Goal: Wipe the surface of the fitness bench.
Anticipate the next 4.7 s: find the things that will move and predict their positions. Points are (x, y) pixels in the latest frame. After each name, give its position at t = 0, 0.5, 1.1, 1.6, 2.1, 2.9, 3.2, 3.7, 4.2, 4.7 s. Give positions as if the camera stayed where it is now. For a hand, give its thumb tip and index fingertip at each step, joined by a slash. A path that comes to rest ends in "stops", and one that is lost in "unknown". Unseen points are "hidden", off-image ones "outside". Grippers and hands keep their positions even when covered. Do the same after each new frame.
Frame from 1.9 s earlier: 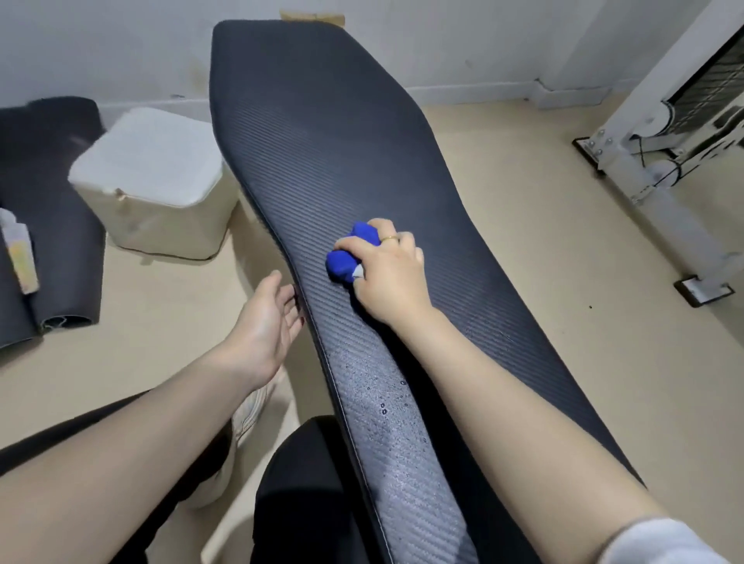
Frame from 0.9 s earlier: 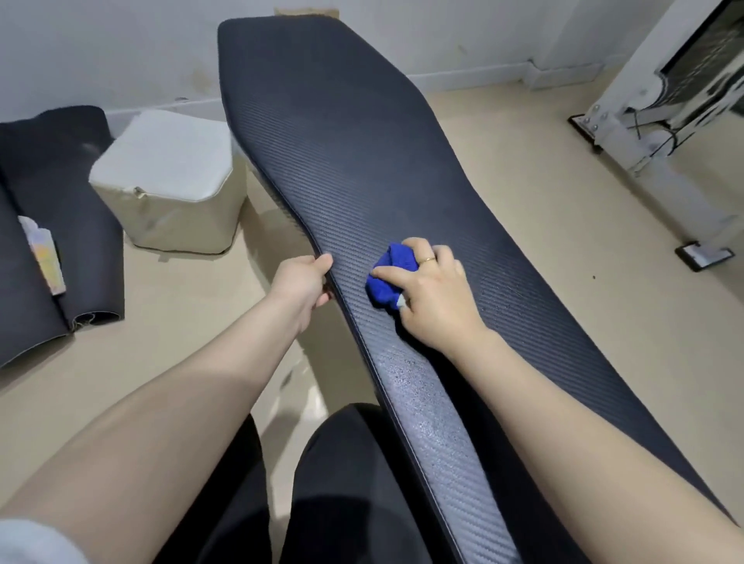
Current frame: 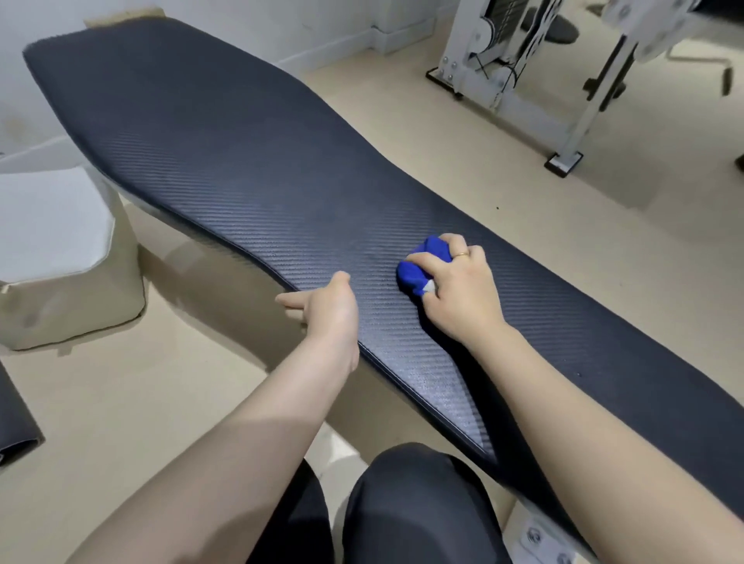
blue cleaning cloth: (422, 265) (413, 276) (422, 254) (442, 204) (459, 209) (473, 238) (435, 319) (444, 312) (464, 301) (483, 325)
left hand: (336, 270)/(278, 296) (356, 286)/(282, 296) (387, 260)/(385, 252) (385, 267)/(384, 267) (381, 268)/(382, 268) (373, 263)/(372, 238) (374, 264)/(374, 243) (379, 273)/(384, 239) (403, 288)/(399, 276) (416, 295)/(393, 282)
right hand: (428, 285)/(407, 259) (420, 292)/(405, 270) (433, 266)/(411, 244) (449, 215)/(435, 193) (463, 219)/(448, 199) (477, 248)/(466, 224) (454, 331)/(415, 314) (449, 327)/(422, 300) (463, 315)/(446, 292) (488, 346)/(468, 313)

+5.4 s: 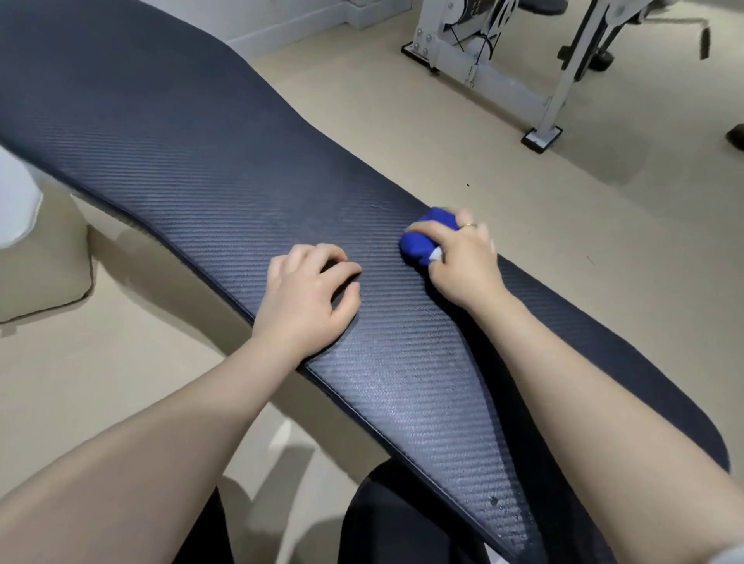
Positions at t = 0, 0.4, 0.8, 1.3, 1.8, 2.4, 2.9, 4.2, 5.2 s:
blue cleaning cloth: (425, 237) (408, 228) (362, 242) (358, 320) (341, 370) (353, 368) (392, 375) (452, 302) (443, 276)
left hand: (355, 282)/(356, 274) (348, 278)/(350, 273) (329, 267)/(329, 250) (287, 252)/(298, 234) (295, 340)/(287, 314) (301, 338)/(271, 327) (330, 368)/(272, 340) (401, 333)/(399, 328) (390, 330)/(397, 312)
right hand: (435, 253)/(408, 226) (416, 241)/(392, 215) (367, 252)/(347, 226) (373, 327)/(340, 307) (365, 382)/(316, 365) (369, 389)/(334, 365) (414, 394)/(371, 366) (461, 315)/(437, 281) (444, 287)/(429, 256)

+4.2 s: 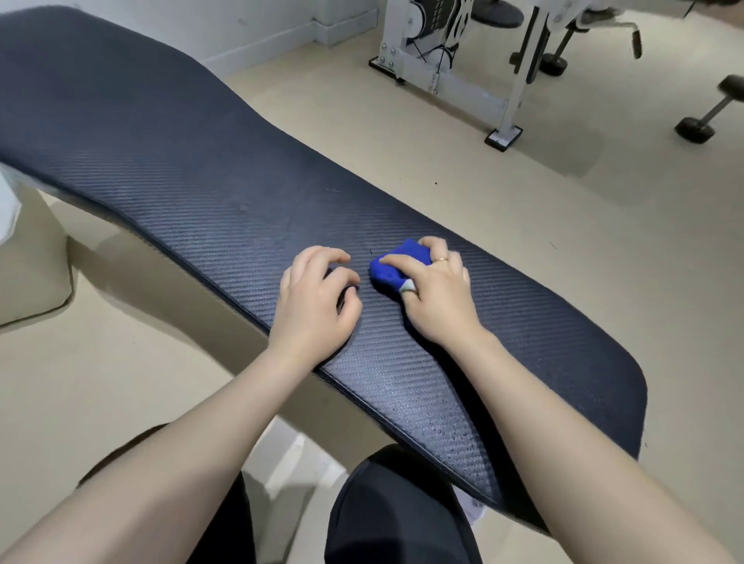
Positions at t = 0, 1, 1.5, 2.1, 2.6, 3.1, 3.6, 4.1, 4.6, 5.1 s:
blue cleaning cloth: (398, 265) (390, 244) (376, 241) (379, 381) (418, 406) (464, 433) (447, 405) (493, 386) (486, 324) (483, 283)
left hand: (349, 291)/(351, 290) (337, 286)/(345, 273) (273, 305)/(232, 300) (313, 364)/(297, 347) (352, 390)/(325, 351) (343, 390)/(316, 351) (343, 392)/(307, 366) (380, 394)/(320, 390) (429, 349)/(325, 392) (429, 358)/(322, 389)
right hand: (407, 276)/(384, 247) (391, 254)/(377, 227) (380, 250)/(365, 226) (393, 418)/(360, 377) (429, 439)/(390, 404) (496, 472)/(446, 423) (470, 428)/(423, 402) (521, 417)/(474, 384) (501, 340)/(463, 317) (504, 295)/(468, 276)

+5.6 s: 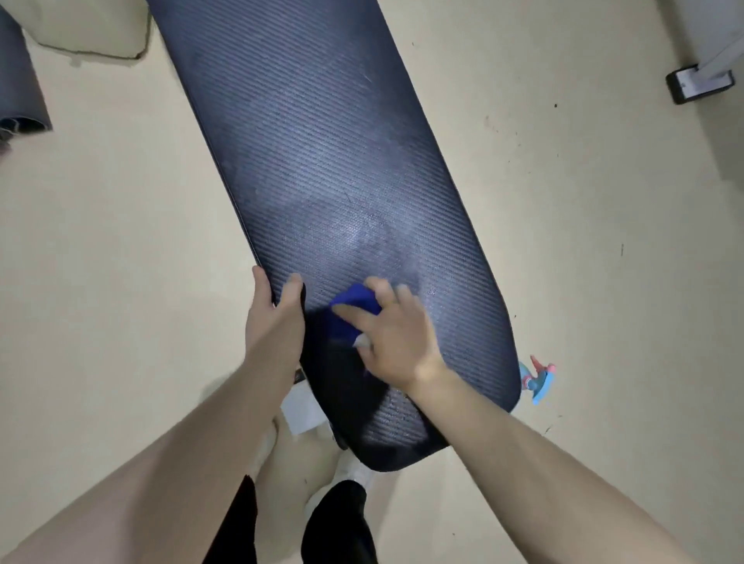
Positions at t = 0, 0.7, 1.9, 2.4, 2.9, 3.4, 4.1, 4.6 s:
blue cleaning cloth: (352, 312) (417, 350) (446, 392) (479, 347) (453, 396) (488, 529) (430, 471) (484, 437)
left hand: (295, 274)/(261, 255) (314, 352)/(326, 337) (359, 362)/(297, 356) (355, 350)/(285, 360) (340, 368)/(278, 362) outside/(482, 483) (339, 406)/(315, 380) (366, 395)/(312, 378)
right hand: (361, 331)/(339, 305) (413, 376)/(405, 336) (440, 419)/(437, 373) (473, 367)/(475, 328) (461, 411)/(459, 380) (502, 482)/(489, 483) (443, 474)/(444, 463) (462, 439)/(474, 425)

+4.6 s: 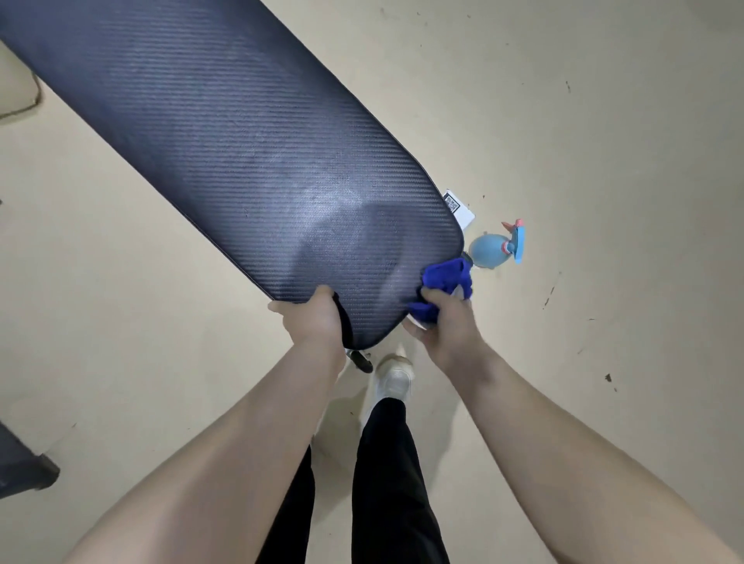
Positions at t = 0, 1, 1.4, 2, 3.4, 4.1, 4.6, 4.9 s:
blue cleaning cloth: (443, 286) (389, 128) (362, 109) (307, 50) outside outside outside outside
left hand: (325, 291)/(281, 299) (367, 100)/(381, 78) (326, 57)/(328, 71) (267, 11)/(303, 4) outside outside outside outside
right hand: (426, 296)/(430, 280) (399, 139)/(394, 143) (372, 99)/(381, 112) (311, 37)/(329, 49) outside outside outside outside

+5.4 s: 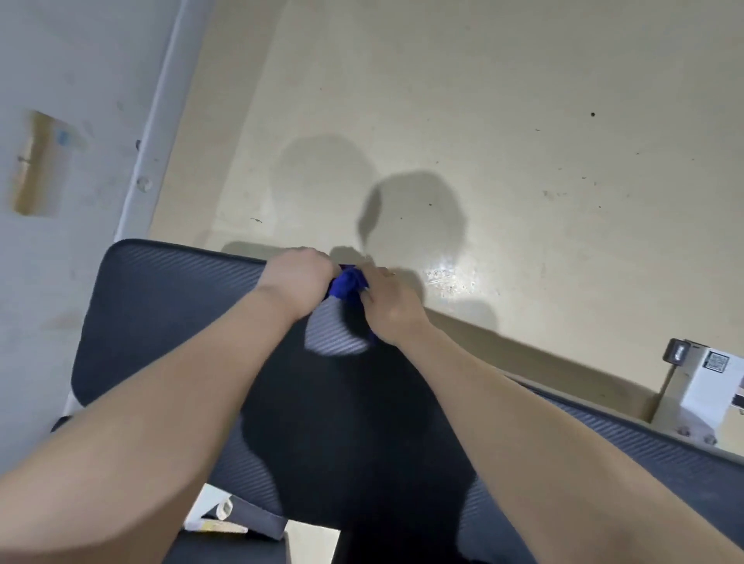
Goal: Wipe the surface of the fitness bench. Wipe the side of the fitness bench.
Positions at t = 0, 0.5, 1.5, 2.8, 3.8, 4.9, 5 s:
blue cleaning cloth: (348, 283) (297, 271) (98, 281) (27, 432) (74, 530) (147, 447) (127, 434)
left hand: (314, 273)/(322, 279) (269, 266)/(283, 266) (84, 309)/(95, 301) (10, 444)/(14, 429) (29, 503)/(87, 483) (91, 416)/(91, 427) (63, 399)/(66, 409)
right hand: (365, 287)/(358, 270) (308, 273)/(308, 255) (87, 258)/(99, 261) (35, 427)/(17, 423) (37, 563)/(75, 536) (179, 453)/(173, 435) (152, 443)/(145, 428)

